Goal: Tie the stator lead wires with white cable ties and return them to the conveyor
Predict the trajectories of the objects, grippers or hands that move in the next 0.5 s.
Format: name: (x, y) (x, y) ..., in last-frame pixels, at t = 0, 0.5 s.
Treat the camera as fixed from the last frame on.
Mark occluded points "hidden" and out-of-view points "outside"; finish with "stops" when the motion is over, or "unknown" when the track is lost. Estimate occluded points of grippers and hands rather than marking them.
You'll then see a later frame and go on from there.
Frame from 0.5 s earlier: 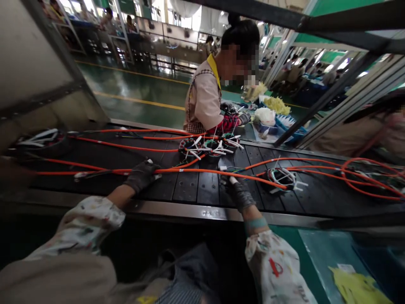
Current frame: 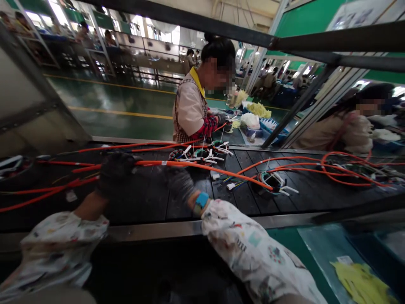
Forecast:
stator with orange lead wires and white ties: (181, 158) (172, 167)

